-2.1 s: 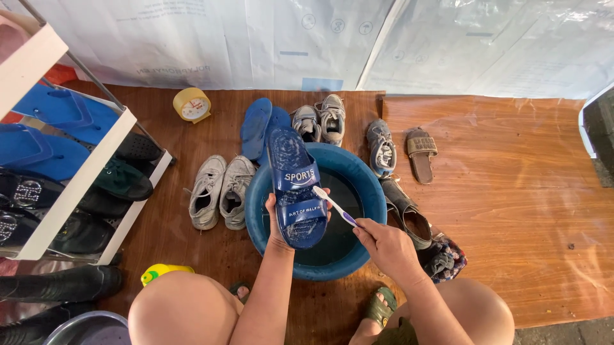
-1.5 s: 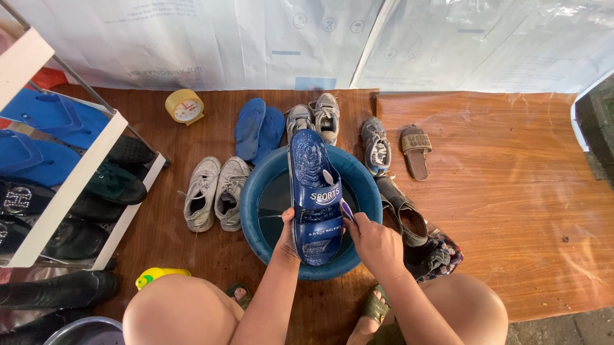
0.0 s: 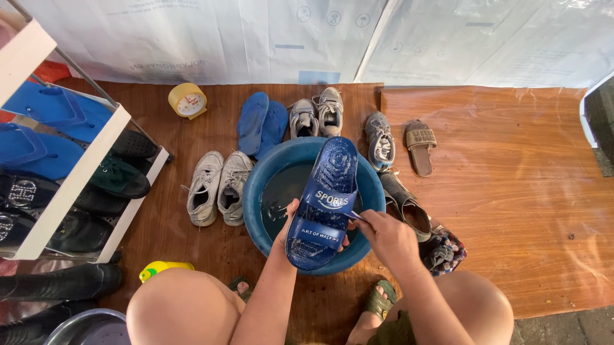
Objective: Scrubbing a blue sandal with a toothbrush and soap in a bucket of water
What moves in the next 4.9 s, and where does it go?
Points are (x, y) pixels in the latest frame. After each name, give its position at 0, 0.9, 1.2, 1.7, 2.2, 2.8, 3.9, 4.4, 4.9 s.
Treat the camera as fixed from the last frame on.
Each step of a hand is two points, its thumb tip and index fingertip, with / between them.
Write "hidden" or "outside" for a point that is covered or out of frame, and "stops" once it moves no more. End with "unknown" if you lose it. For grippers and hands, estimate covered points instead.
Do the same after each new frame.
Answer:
navy blue SPORTS slide sandal: (325, 202) (309, 194) (304, 189) (314, 191) (298, 185) (316, 192) (308, 184) (308, 188) (314, 194)
white and purple toothbrush: (351, 216) (337, 216) (343, 212) (347, 204) (344, 216) (348, 197) (341, 213) (343, 201) (350, 197)
left hand: (280, 196)/(335, 198) (276, 193)/(326, 195) (275, 201)/(321, 187) (298, 205)/(324, 196) (277, 202)/(316, 179) (303, 210)/(324, 197) (319, 200)/(305, 178) (300, 198)/(319, 183) (288, 211)/(330, 183)
right hand: (359, 224)/(363, 222) (359, 231)/(361, 236) (356, 231)/(364, 236) (356, 224)/(362, 228) (363, 230)/(363, 236) (353, 214)/(362, 220) (344, 217)/(351, 222) (352, 214)/(351, 224) (362, 205)/(357, 222)

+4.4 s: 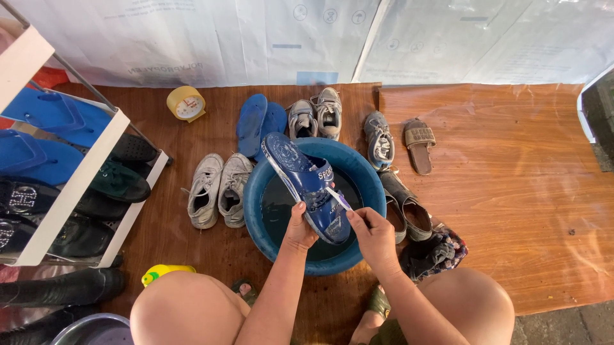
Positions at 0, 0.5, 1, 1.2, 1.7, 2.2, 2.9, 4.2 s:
navy blue SPORTS slide sandal: (306, 188) (311, 194) (311, 193) (314, 193) (303, 183) (309, 182) (288, 181) (324, 191)
white and purple toothbrush: (341, 200) (347, 196) (345, 196) (347, 194) (336, 206) (340, 209) (346, 195) (340, 186)
left hand: (298, 198)/(317, 183) (285, 212)/(327, 182) (290, 212)/(323, 190) (297, 212)/(321, 190) (309, 202)/(308, 180) (329, 203)/(312, 182) (308, 188)/(291, 188) (339, 216)/(323, 190)
right hand: (350, 212)/(349, 223) (360, 203)/(356, 220) (357, 204)/(348, 220) (358, 208)/(351, 215) (341, 220)/(349, 220) (340, 221)/(347, 219) (365, 214)/(362, 212) (360, 207)/(359, 191)

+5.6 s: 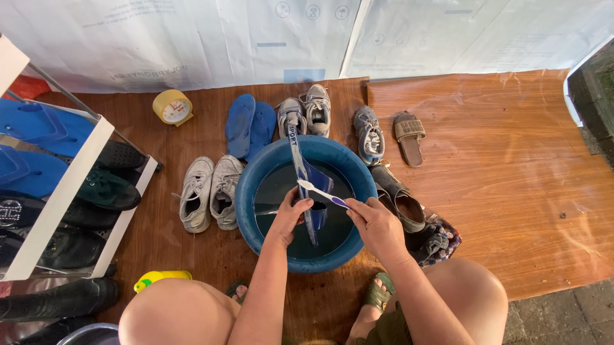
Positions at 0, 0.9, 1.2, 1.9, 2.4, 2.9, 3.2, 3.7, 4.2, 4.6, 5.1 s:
navy blue SPORTS slide sandal: (307, 186) (330, 200) (325, 196) (303, 187) (309, 187) (289, 183) (280, 188) (258, 187) (268, 185) (257, 187) (253, 186)
white and purple toothbrush: (327, 196) (353, 170) (340, 180) (321, 199) (327, 190) (316, 205) (312, 209) (324, 205) (312, 208) (324, 209) (335, 209)
left hand: (313, 200)/(302, 187) (333, 230)/(322, 194) (329, 219)/(317, 192) (312, 197)/(301, 189) (320, 206)/(306, 189) (302, 196)/(289, 186) (275, 187)/(279, 188) (251, 184)/(267, 190) (276, 183)/(272, 188) (246, 185)/(265, 184) (238, 190)/(263, 180)
right hand: (351, 210)/(347, 201) (370, 192)/(369, 181) (358, 201)/(357, 189) (342, 213)/(340, 205) (347, 209)/(346, 199) (336, 218)/(334, 213) (334, 220)/(333, 214) (348, 219)/(345, 211) (338, 220)/(331, 212) (351, 219)/(346, 212) (360, 217)/(351, 209)

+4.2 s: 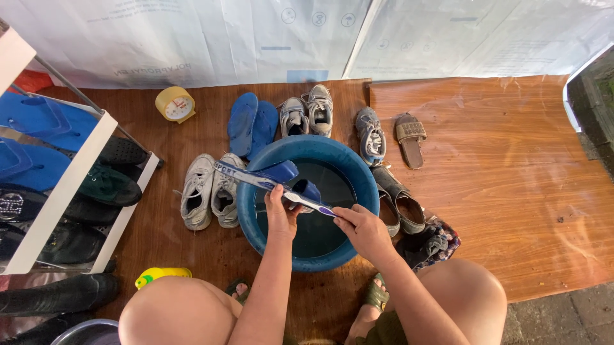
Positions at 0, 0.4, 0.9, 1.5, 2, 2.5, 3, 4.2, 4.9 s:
navy blue SPORTS slide sandal: (270, 182) (259, 184) (255, 183) (274, 183) (275, 182) (289, 180) (287, 181) (285, 181) (292, 186)
white and purple toothbrush: (314, 206) (326, 208) (337, 207) (327, 206) (331, 202) (319, 196) (325, 188) (316, 201) (353, 178)
left hand: (278, 180)/(274, 186) (249, 181)/(267, 182) (240, 186)/(265, 177) (266, 182)/(284, 179) (271, 184)/(283, 179) (298, 186)/(288, 185) (302, 188)/(290, 185) (297, 190)/(290, 185) (302, 198)/(287, 179)
right hand: (340, 219)/(332, 210) (352, 218)/(348, 210) (362, 216)/(353, 208) (351, 216)/(345, 207) (355, 212)/(350, 204) (338, 216)/(338, 207) (343, 211)/(341, 206) (336, 219)/(333, 215) (354, 200)/(348, 206)

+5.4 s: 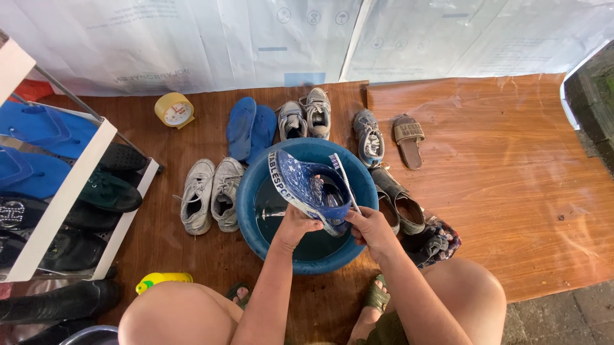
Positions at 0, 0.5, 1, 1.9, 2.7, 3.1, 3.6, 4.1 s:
navy blue SPORTS slide sandal: (309, 191) (325, 219) (334, 213) (297, 201) (301, 210) (303, 207) (308, 210) (298, 206)
white and purple toothbrush: (347, 186) (381, 160) (356, 155) (341, 181) (313, 194) (335, 179) (328, 187) (347, 177)
left hand: (335, 243)/(303, 186) (296, 217)/(319, 212) (308, 213)/(325, 208) (249, 187)/(311, 176) (286, 185)/(296, 191) (275, 185)/(300, 192) (294, 186)/(302, 193) (249, 188)/(299, 187)
right hand: (340, 210)/(346, 214) (370, 202)/(377, 187) (361, 196)/(367, 163) (357, 205)/(350, 189) (336, 206)/(328, 194) (355, 198)/(350, 184) (348, 203)/(343, 190) (365, 197)/(359, 184)

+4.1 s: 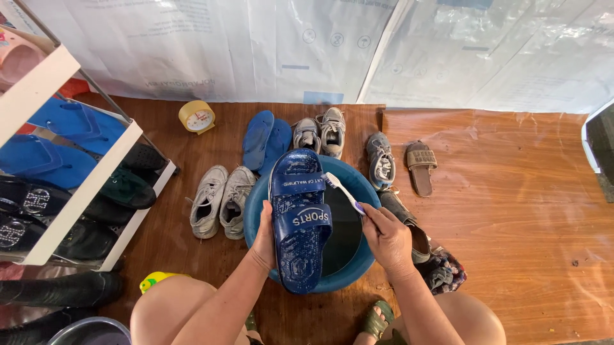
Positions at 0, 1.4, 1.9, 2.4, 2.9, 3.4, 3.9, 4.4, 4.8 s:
white and purple toothbrush: (349, 196) (350, 199) (343, 205) (337, 209) (347, 200) (331, 211) (339, 206) (355, 196) (338, 204)
left hand: (255, 198)/(303, 202) (254, 199)/(305, 207) (261, 198)/(306, 205) (292, 206)/(301, 207) (280, 207)/(293, 204) (303, 219)/(305, 205) (295, 208)/(300, 202) (274, 211)/(297, 208) (302, 212)/(301, 200)
right hand: (366, 217)/(361, 204) (365, 219)/(358, 206) (358, 225)/(351, 212) (358, 226)/(351, 214) (364, 220)/(359, 209) (351, 226)/(343, 215) (357, 223)/(352, 213) (368, 217)/(364, 205) (353, 225)/(348, 214)

